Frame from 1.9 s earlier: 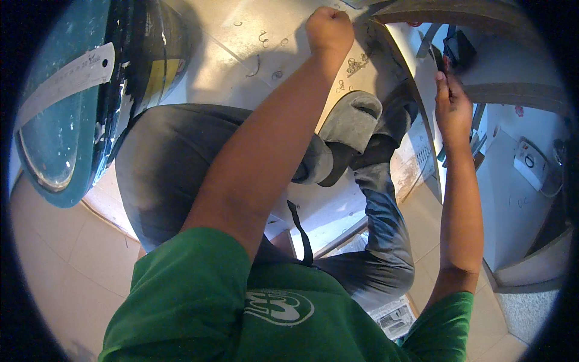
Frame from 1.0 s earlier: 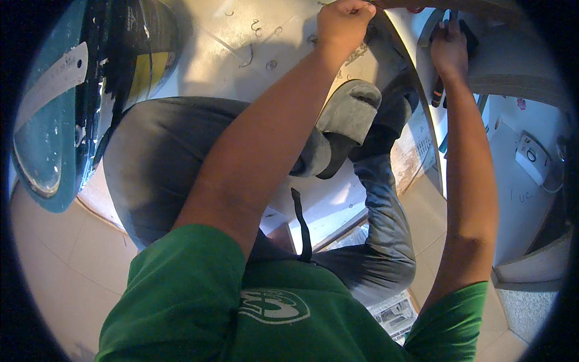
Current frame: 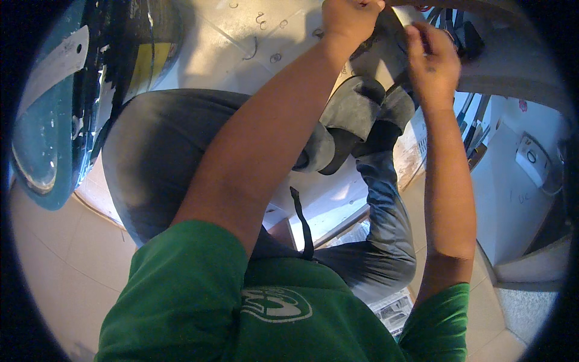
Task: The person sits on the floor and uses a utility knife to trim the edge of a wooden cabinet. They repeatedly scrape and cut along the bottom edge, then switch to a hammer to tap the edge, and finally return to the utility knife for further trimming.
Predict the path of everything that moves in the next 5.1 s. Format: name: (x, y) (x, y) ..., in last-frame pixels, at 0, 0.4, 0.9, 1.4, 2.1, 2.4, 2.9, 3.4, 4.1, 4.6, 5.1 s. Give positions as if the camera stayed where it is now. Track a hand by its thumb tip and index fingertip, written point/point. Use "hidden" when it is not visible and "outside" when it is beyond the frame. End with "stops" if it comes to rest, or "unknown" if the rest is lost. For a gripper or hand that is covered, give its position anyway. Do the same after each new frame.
claw hammer with teal handle: (462, 116) (462, 116) (462, 116) (462, 116) (462, 116) (462, 116) (462, 116) (459, 104) (465, 158) (398, 111) (397, 56)
left hand: (384, 0)/(373, 2) (380, 1)/(376, 3) (378, 3)/(376, 3) (377, 4)/(379, 3) (379, 2)/(378, 2) (377, 2)/(375, 1) (374, 6)/(369, 1) (375, 14)/(362, 2) (420, 47)/(376, 8) unknown
right hand: (409, 27)/(417, 22) (388, 8)/(400, 12) (390, 9)/(402, 14) (390, 8)/(402, 12) (391, 9)/(402, 17) (389, 10)/(399, 17) (448, 102)/(452, 100) (452, 115)/(455, 115) (458, 158)/(455, 157) (401, 122)/(405, 119) (396, 61)/(403, 66)

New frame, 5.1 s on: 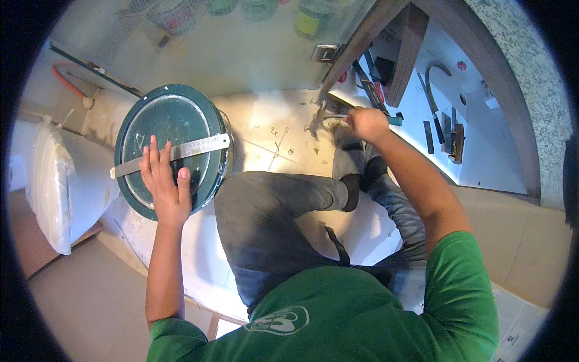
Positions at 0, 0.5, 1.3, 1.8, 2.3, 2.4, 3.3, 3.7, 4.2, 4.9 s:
claw hammer with teal handle: (348, 117) (348, 110) (393, 217) (388, 224) (385, 221) stops
right hand: (348, 120)/(356, 120) (344, 112)/(352, 113) (390, 206)/(388, 215) (386, 218)/(383, 224) (382, 219)/(381, 226) stops

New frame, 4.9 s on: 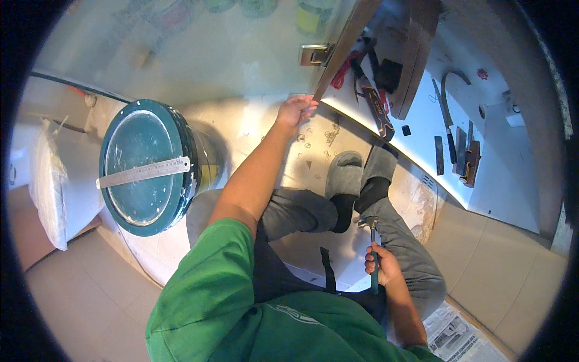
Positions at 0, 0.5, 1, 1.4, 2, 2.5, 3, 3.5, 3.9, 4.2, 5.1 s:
claw hammer with teal handle: (374, 248) (373, 247) (374, 248) (377, 247) (366, 239) (361, 239) (365, 237) (357, 239) (364, 237) (365, 239) (375, 237)
left hand: (309, 100)/(310, 98) (311, 99)/(313, 99) (306, 97)/(307, 96) (323, 156)/(310, 168) (290, 257)/(304, 241) (296, 251)/(288, 243) (296, 247)/(287, 243) (319, 210)/(317, 190) (313, 138)/(313, 104) (315, 136)/(314, 102) (321, 130)/(324, 104)
right hand: (374, 243)/(370, 251) (374, 244)/(370, 252) (369, 244)/(367, 251) (369, 237)/(370, 246) (357, 235)/(359, 241) (353, 238)/(359, 239) (354, 235)/(360, 238) (352, 240)/(358, 245) (357, 241)/(361, 249) (357, 246)/(359, 254) (369, 243)/(369, 244)

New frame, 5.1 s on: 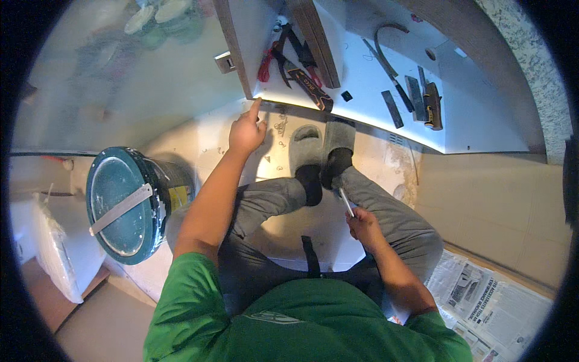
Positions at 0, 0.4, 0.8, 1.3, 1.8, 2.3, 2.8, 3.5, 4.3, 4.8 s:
black and orange utility knife: (310, 89) (310, 89) (310, 89) (304, 87) (310, 85) (343, 162) (366, 142) (357, 146) (356, 153) (357, 142)
claw hammer with teal handle: (349, 208) (378, 92) (374, 78) stops
left hand: (264, 124)/(259, 100) (290, 146)/(278, 147) (282, 145)/(271, 148) (279, 144)/(269, 148) (280, 144)/(270, 148) (261, 109)/(260, 103) (274, 107)/(260, 97) (267, 104)/(258, 98) (257, 96)/(239, 91) (252, 84)/(242, 85)
right hand: (347, 216)/(348, 217) (373, 103)/(374, 100) (369, 88)/(375, 85) (317, 103)/(327, 89) (321, 104)/(333, 91) (344, 182)/(350, 176) (364, 161)/(368, 160) (357, 167)/(359, 166) (353, 173)/(355, 173) (353, 160)/(355, 161)

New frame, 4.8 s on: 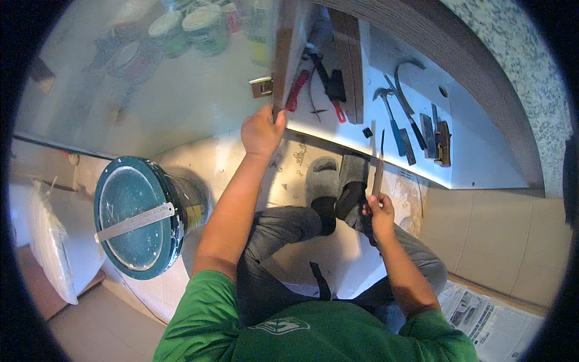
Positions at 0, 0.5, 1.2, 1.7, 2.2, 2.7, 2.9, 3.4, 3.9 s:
black and orange utility knife: (377, 179) (380, 132) (390, 192) (374, 228) (373, 223) (371, 221) (371, 219) (373, 226) (366, 224)
left hand: (284, 113)/(272, 112) (281, 116)/(271, 117) (277, 126)/(257, 109) (197, 251)/(182, 232) (217, 260)/(201, 240) outside unknown
right hand: (370, 195)/(370, 196) (374, 148)/(384, 153) (389, 215)/(380, 210) (381, 237)/(368, 251) (377, 236)/(371, 237) (368, 238)/(368, 229) (372, 236)/(371, 229) (375, 238)/(372, 235) (367, 240)/(368, 233)

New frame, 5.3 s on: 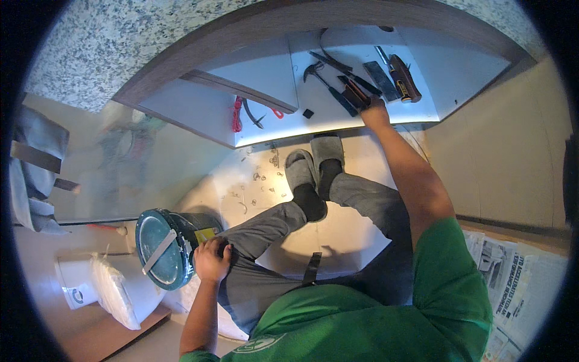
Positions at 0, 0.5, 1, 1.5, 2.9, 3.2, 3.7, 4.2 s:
black and orange utility knife: (357, 92) (337, 82) (339, 85) (327, 82) (344, 84) (339, 80) (337, 79) (335, 87)
right hand: (359, 108)/(370, 99) (344, 94)/(352, 86) (338, 107)/(343, 99) (343, 98)/(347, 89) (361, 101)/(365, 98) (353, 91)/(357, 82) (350, 92)/(355, 81) (287, 121)/(282, 113)

